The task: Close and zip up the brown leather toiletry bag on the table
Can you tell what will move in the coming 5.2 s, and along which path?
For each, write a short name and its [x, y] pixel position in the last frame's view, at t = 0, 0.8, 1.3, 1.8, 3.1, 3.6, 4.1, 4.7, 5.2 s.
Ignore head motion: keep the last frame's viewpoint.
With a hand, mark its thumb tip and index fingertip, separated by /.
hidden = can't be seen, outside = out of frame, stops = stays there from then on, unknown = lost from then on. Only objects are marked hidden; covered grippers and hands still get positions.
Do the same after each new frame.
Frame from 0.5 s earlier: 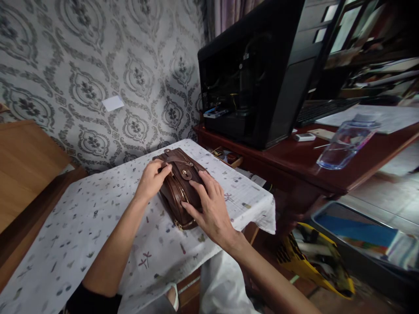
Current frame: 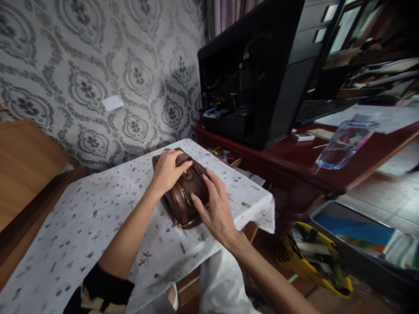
left hand: [189, 161]/[187, 163] [191, 155]/[183, 163] [195, 157]/[188, 164] [196, 157]/[187, 164] [196, 165]/[194, 166] [174, 165]/[169, 172] [173, 164]/[168, 172] [179, 170]/[171, 179] [199, 167]/[199, 170]
right hand: [193, 194]/[199, 174] [193, 195]/[196, 172] [196, 196]/[198, 175] [201, 192]/[208, 175] [202, 187]/[208, 175] [187, 195]/[210, 169] [195, 189]/[208, 170] [200, 189]/[209, 171] [204, 191]/[209, 175]

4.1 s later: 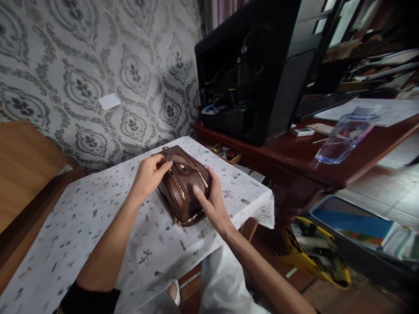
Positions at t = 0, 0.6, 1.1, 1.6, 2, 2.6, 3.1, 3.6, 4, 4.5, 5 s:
left hand: [171, 162]/[166, 170] [177, 168]/[170, 177] [198, 165]/[197, 167] [199, 168]/[198, 172] [187, 170]/[190, 166] [177, 172]/[170, 183] [188, 175]/[187, 175] [200, 167]/[198, 175] [205, 175]/[202, 183] [178, 180]/[174, 189] [181, 188]/[176, 199]
right hand: [194, 187]/[207, 167] [199, 186]/[208, 168] [203, 188]/[208, 173] [201, 188]/[208, 173] [199, 191]/[208, 173] [192, 194]/[208, 173] [203, 192]/[208, 173] [201, 190]/[208, 174] [202, 191]/[209, 173] [190, 199]/[210, 173] [190, 198]/[210, 173]

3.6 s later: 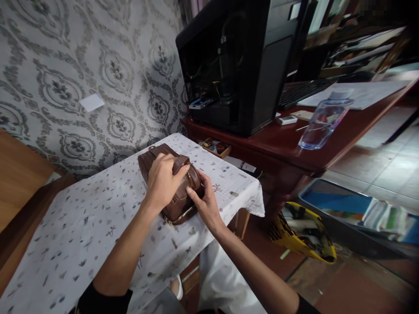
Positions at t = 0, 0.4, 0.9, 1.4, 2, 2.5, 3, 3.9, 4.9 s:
left hand: [184, 164]/[182, 173] [189, 172]/[186, 181] [162, 180]/[159, 190] [165, 187]/[161, 199] [173, 187]/[178, 183] [190, 191]/[197, 182] [194, 196]/[203, 193] [169, 206]/[178, 199] [178, 213]/[182, 209]
right hand: [187, 187]/[195, 170] [188, 188]/[196, 169] [178, 197]/[197, 169] [177, 196]/[197, 169] [184, 195]/[197, 172] [185, 196]/[196, 174] [186, 198]/[196, 175] [183, 199]/[196, 175] [199, 195]/[191, 189]

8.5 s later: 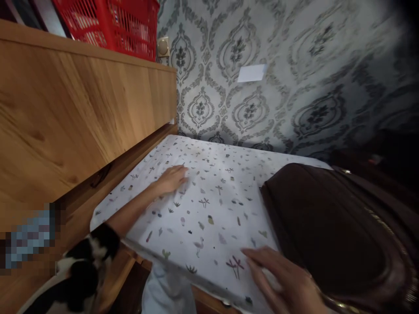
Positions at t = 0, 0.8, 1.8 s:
left hand: [186, 178]/[189, 172] [202, 170]/[201, 164] [198, 171]/[197, 173]
right hand: [249, 264]/[242, 257] [205, 167]/[206, 166] [207, 171]/[205, 172]

